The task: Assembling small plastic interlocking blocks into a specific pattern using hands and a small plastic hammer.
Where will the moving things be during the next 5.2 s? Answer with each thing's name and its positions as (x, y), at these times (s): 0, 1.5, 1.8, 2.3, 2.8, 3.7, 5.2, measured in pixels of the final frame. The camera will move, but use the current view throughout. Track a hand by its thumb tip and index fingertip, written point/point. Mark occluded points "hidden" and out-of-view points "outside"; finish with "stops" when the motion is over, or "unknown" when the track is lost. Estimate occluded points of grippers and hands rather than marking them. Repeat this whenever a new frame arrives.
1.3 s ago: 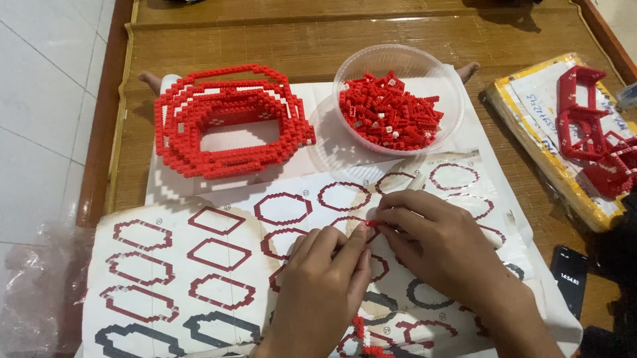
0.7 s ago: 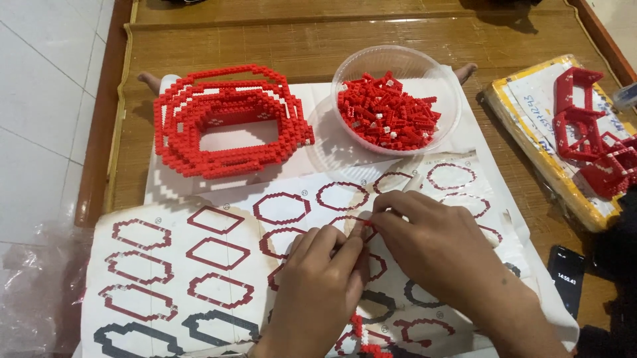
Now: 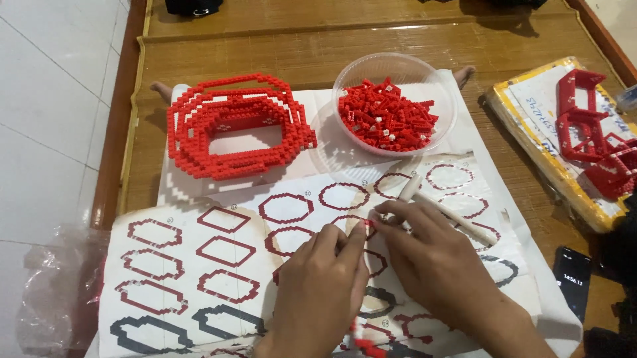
curved strip of red and white blocks: (354, 324) (350, 212) (355, 197) (359, 186) (356, 182) stops
left hand: (361, 260)/(363, 224) (364, 255)/(368, 258) (342, 247)/(373, 238) (351, 254)/(349, 249) (349, 192)/(355, 169) (362, 113)/(367, 125) (395, 134)/(384, 119)
right hand: (386, 237)/(374, 225) (374, 273)/(391, 271) (388, 260)/(397, 257) (416, 129)/(399, 126) (443, 93)/(429, 87) (432, 122)/(412, 136) (404, 130)/(393, 114)

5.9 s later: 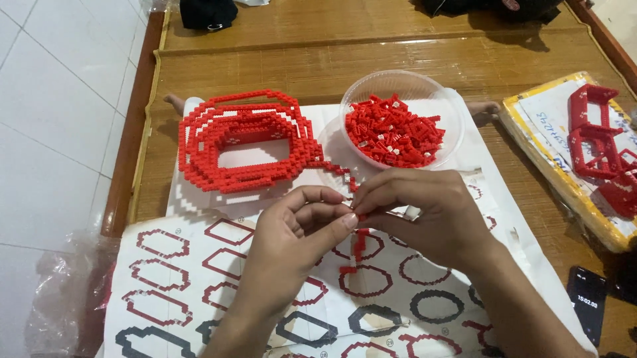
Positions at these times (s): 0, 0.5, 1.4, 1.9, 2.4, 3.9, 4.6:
curved strip of red and white blocks: (355, 194) (355, 194) (355, 194) (361, 204) (363, 207) stops
small square red block: (350, 209) (320, 213) (301, 227) stops
small red block: (360, 216) (369, 206) hidden hidden hidden (322, 279) (328, 274)
left hand: (353, 220)/(343, 202) (318, 228)/(319, 210) (352, 314)/(353, 299) (329, 271)/(325, 266) (319, 276)/(329, 268) (322, 283)/(319, 268) (326, 278)/(320, 267)
right hand: (358, 221)/(361, 214) (379, 221)/(371, 208) (357, 313)/(353, 299) (352, 280)/(352, 272) (352, 280)/(354, 274) (343, 276)/(341, 268) (334, 271)/(335, 263)

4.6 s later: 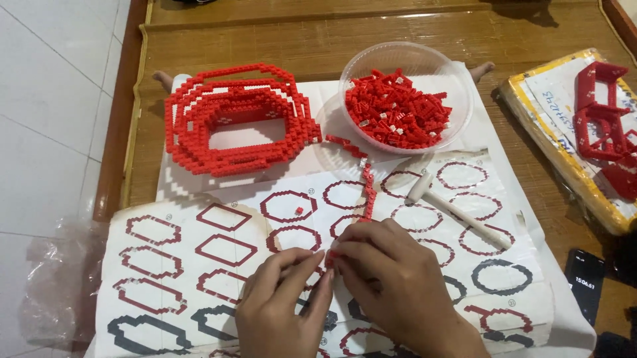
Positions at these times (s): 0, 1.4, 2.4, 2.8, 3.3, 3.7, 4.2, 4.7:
small red block: (328, 261) (330, 261) (341, 264) (349, 265) stops
left hand: (326, 265)/(320, 254) (324, 262)/(326, 267) (341, 264)/(338, 272) (347, 267)/(343, 259) (351, 268)/(344, 263) (351, 268)/(343, 261) (352, 266)/(345, 261) (311, 247)/(309, 216)
right hand: (335, 258)/(337, 249) (338, 261)/(332, 256) (358, 264)/(344, 257) (366, 269)/(353, 259) (379, 275)/(372, 267) (379, 275)/(373, 267) (407, 253)/(416, 256) (393, 282)/(425, 289)

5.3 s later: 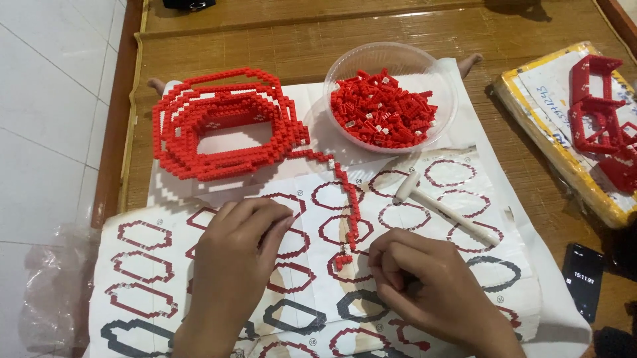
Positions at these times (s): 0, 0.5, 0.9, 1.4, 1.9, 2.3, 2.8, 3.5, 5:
small square red block: (280, 213) (273, 213) (268, 211) stops
left hand: (288, 222)/(289, 213) (272, 222)/(274, 210) (267, 217)/(265, 206) (265, 219)/(263, 200) (267, 219)/(260, 193) (337, 276)/(328, 262) (327, 279)/(322, 263) (324, 275)/(326, 263) (330, 274)/(326, 270)
right hand: (379, 280)/(407, 286) (375, 275)/(406, 284) (424, 209)/(430, 209) (381, 137)/(378, 150) (386, 141)/(387, 136) (333, 262)/(346, 263) (337, 271)/(330, 257) (338, 265)/(332, 258) (421, 226)/(413, 210)

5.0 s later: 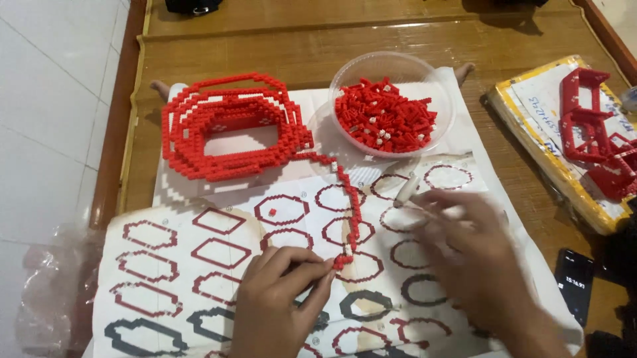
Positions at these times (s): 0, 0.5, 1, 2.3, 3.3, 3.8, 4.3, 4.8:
small white plastic hammer: (423, 200) (366, 274) (372, 265) (422, 191) (422, 189) (436, 200) stops
left hand: (333, 272)/(330, 268) (326, 271)/(327, 264) (324, 273)/(327, 266) (326, 275)/(324, 268) (343, 264)/(336, 259) (349, 272)/(333, 257) (348, 266)/(330, 255) (345, 266)/(329, 254)
right hand: (421, 227)/(414, 211) (394, 282)/(374, 271) (399, 279)/(376, 263) (426, 203)/(425, 185) (434, 203)/(430, 187) (444, 198)/(450, 181) (421, 119)/(391, 124) (401, 127)/(388, 134)

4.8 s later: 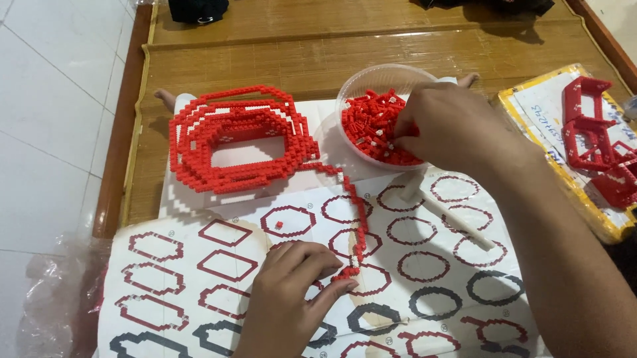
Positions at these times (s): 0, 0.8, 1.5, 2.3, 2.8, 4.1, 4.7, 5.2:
small red block: hidden (334, 281) (322, 276) (353, 277) (352, 275) (319, 254) stops
left hand: (354, 279)/(338, 267) (320, 292)/(325, 287) (318, 279)/(317, 275) (353, 285)/(348, 283) (351, 284)/(349, 278) (314, 261)/(313, 253) (312, 261)/(310, 251) (309, 260)/(309, 250)
right hand: (408, 139)/(396, 146) (337, 280)/(347, 280) (412, 279)/(404, 274) (410, 275)/(405, 271) stops

